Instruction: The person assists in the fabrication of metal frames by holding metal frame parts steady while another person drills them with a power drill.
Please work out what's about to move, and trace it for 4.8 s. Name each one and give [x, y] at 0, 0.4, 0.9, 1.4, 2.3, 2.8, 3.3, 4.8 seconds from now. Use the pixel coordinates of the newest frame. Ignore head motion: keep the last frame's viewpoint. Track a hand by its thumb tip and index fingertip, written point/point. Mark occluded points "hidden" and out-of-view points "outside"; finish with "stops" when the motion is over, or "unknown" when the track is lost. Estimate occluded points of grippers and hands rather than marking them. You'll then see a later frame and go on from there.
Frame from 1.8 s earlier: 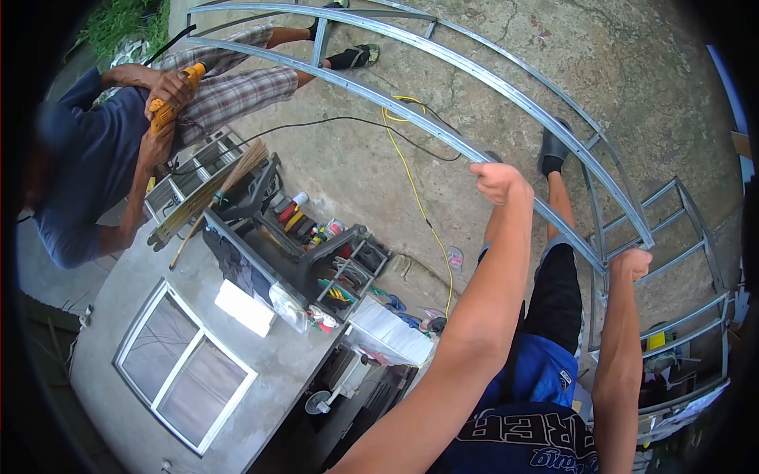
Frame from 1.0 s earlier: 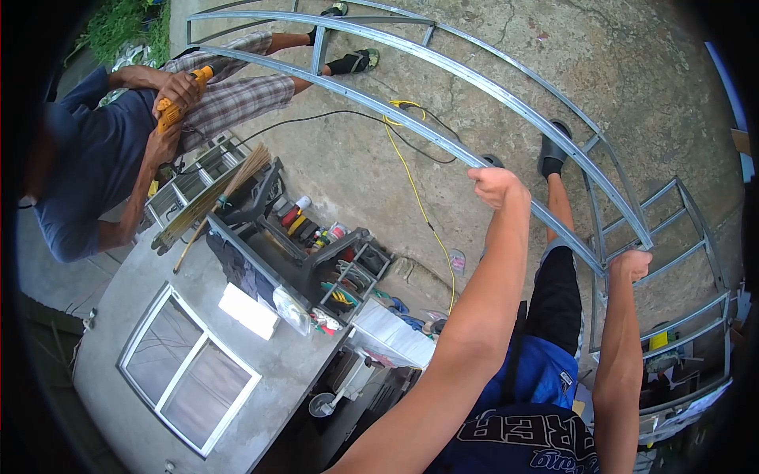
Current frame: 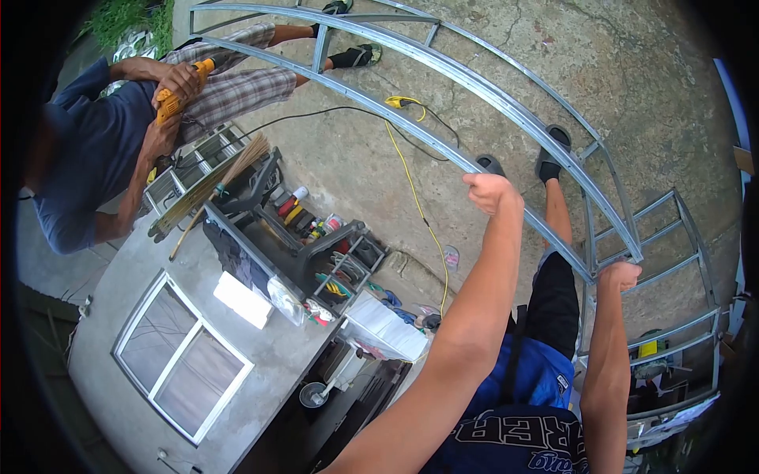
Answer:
long silver welded metal frame: [455, 71] [452, 71] [464, 77] [478, 85] [472, 66] [475, 68] [479, 69] [474, 84]
left hand: [464, 180]/[486, 183] [465, 182]/[487, 183] [463, 178]/[480, 183] [459, 168]/[486, 170] [409, 175]/[433, 191] [408, 184]/[436, 206] [445, 171]/[455, 185] [448, 328]/[453, 337]

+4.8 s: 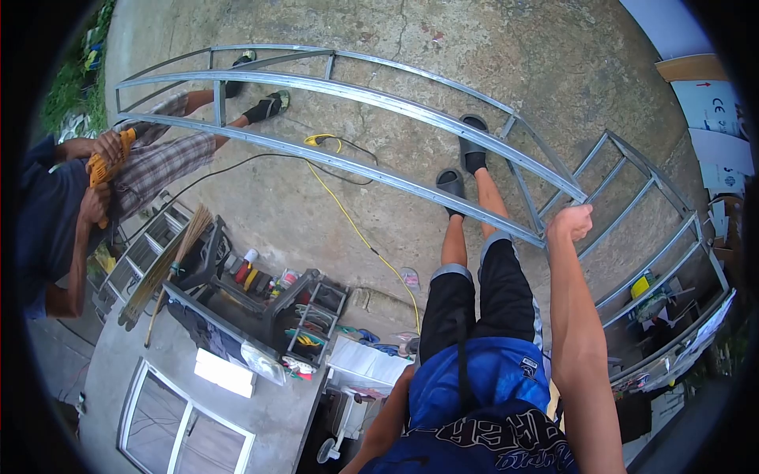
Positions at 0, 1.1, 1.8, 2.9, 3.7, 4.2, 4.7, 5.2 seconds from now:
long silver welded metal frame: [362, 95] [363, 94] [365, 95] [297, 76] [300, 81] stops
left hand: [417, 343]/[426, 351] [437, 334]/[443, 325] [400, 212]/[441, 194] [408, 209]/[443, 200] [407, 211]/[438, 199] stops

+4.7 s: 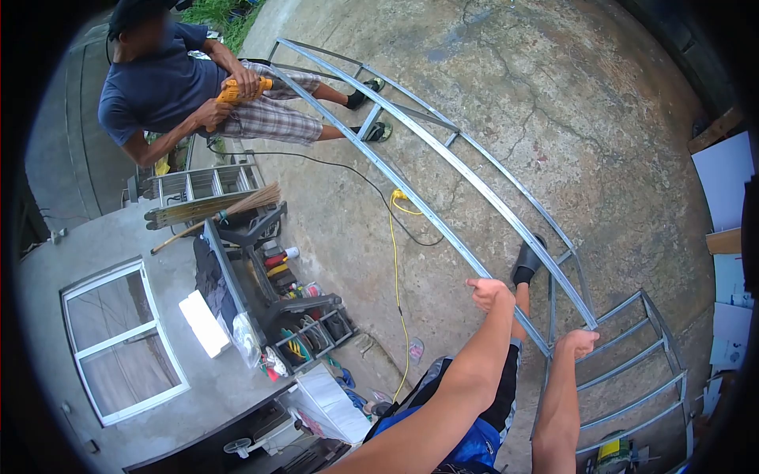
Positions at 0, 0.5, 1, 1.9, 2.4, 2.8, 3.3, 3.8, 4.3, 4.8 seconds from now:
long silver welded metal frame: [439, 147] [440, 148] [447, 155] [442, 152] [443, 153] [442, 152] [444, 153] [450, 157] stops

